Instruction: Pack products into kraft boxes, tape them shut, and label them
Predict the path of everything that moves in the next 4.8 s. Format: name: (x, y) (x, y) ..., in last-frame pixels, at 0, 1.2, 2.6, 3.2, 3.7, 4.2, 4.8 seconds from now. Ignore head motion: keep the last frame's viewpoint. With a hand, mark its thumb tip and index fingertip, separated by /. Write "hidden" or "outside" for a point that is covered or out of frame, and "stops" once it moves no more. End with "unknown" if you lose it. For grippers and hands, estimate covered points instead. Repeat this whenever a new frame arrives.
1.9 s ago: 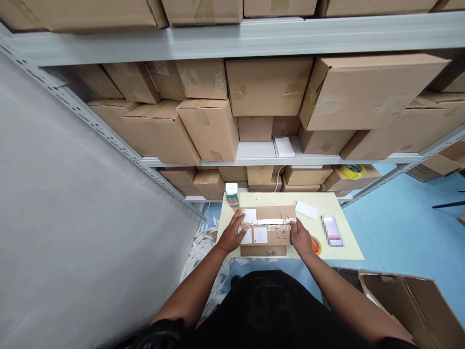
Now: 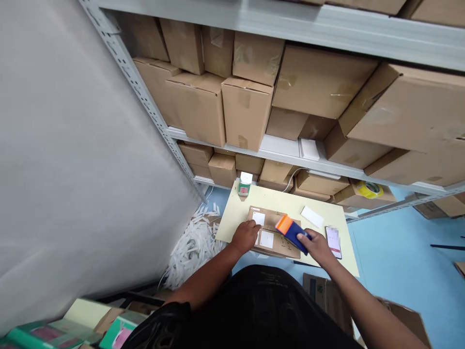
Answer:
kraft cardboard box with white labels: (273, 234) (275, 238) (277, 234) (281, 232) (281, 231) (279, 232) (287, 238)
orange and blue tape dispenser: (292, 232) (270, 230) (300, 234) (325, 248) (318, 262) (313, 240) (318, 238)
left hand: (257, 231)/(262, 229) (238, 225)/(241, 227) (257, 241)/(259, 216) (257, 240)/(259, 216) (258, 240)/(259, 216) (256, 231)/(253, 218) (254, 234)/(254, 220)
right hand: (297, 233)/(303, 242) (271, 228)/(282, 235) (300, 232)/(311, 240) (324, 246)/(333, 253) (314, 247)/(315, 258) (310, 245)/(312, 250) (316, 236)/(312, 238)

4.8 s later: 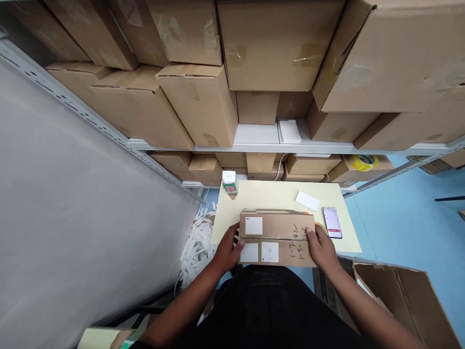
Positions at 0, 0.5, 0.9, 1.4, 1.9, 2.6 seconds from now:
kraft cardboard box with white labels: (276, 238) (271, 215) (271, 216) (275, 216) (271, 231) (271, 231)
left hand: (243, 240)/(242, 223) (248, 243)/(248, 223) (244, 214)/(247, 214) (240, 222)/(246, 220) (254, 247)/(245, 217) (249, 237)/(245, 222)
right hand: (309, 229)/(306, 230) (295, 241)/(295, 228) unknown

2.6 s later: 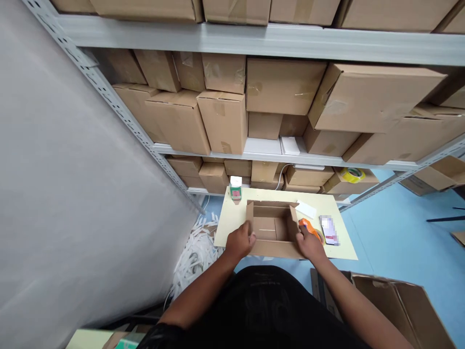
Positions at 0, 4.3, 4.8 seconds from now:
kraft cardboard box with white labels: (273, 229) outside outside
right hand: (299, 232)/(298, 229) outside outside

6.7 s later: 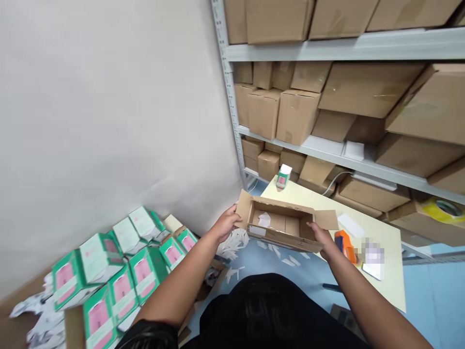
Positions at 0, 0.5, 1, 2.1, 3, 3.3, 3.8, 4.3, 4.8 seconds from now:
kraft cardboard box with white labels: (283, 224) (296, 207) (296, 209) (296, 195) (297, 201) (296, 206) stops
green and white product carton: (283, 176) (283, 176) (286, 173) (296, 184) (302, 206) (295, 208) (288, 209) (291, 205) (294, 202)
small wad of crumpled white paper: (264, 220) (285, 199) (285, 191) (285, 191) (285, 191) (285, 191) (285, 191) (285, 191) hidden
left hand: (242, 220)/(247, 209) (272, 196)/(273, 191) (288, 170)/(286, 162) (286, 164)/(282, 161) (275, 204)/(276, 206) (269, 208)/(269, 214) (274, 217)/(276, 215) (273, 214)/(276, 214) (270, 207)/(268, 206)
right hand: (308, 221)/(310, 219) (317, 210)/(315, 213) (331, 217)/(337, 219) (318, 190)/(312, 194) (319, 201)/(318, 199) (311, 204)/(311, 202) (297, 209)/(302, 207) unknown

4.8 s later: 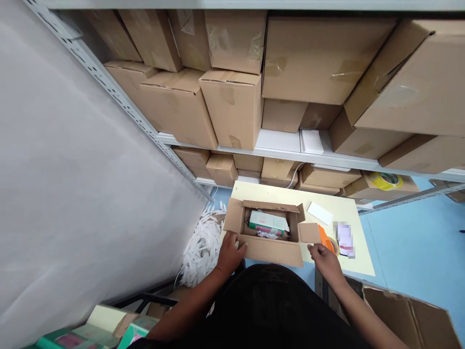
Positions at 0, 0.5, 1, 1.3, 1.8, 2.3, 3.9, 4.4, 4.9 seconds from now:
kraft cardboard box with white labels: (270, 232) (270, 229) (274, 226) (276, 232) (248, 271) outside outside outside outside
green and white product carton: (268, 223) (269, 222) (272, 222) (274, 228) (240, 275) outside outside outside outside
left hand: (243, 243)/(240, 243) (243, 232)/(243, 226) (244, 231)/(246, 241) (247, 246)/(252, 259) (216, 317)/(225, 322) outside unknown
right hand: (307, 244)/(310, 255) (296, 233)/(297, 226) (300, 224)/(299, 218) (299, 218)/(296, 213) (267, 238)/(263, 230) outside/(200, 336) outside outside unknown

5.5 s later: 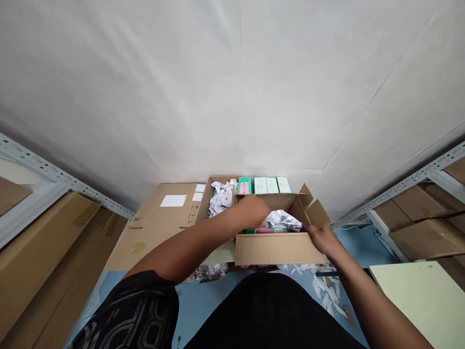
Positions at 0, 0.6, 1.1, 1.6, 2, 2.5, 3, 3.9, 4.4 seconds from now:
kraft cardboard box with white labels: (278, 228) (278, 230) (336, 250) (461, 335) outside outside outside outside outside
green and white product carton: (266, 229) (269, 227) (324, 244) (446, 324) outside outside outside outside outside
large bunch of crumpled white paper: (282, 220) (273, 212) (334, 228) outside outside outside outside outside outside
left hand: (269, 223)/(268, 217) (244, 222)/(242, 204) (294, 229)/(292, 229) (409, 284)/(402, 278) (447, 301)/(443, 297) (464, 298)/outside outside outside outside
right hand: (307, 224)/(303, 223) (315, 232)/(311, 228) (384, 268)/(373, 264) outside outside outside outside outside outside

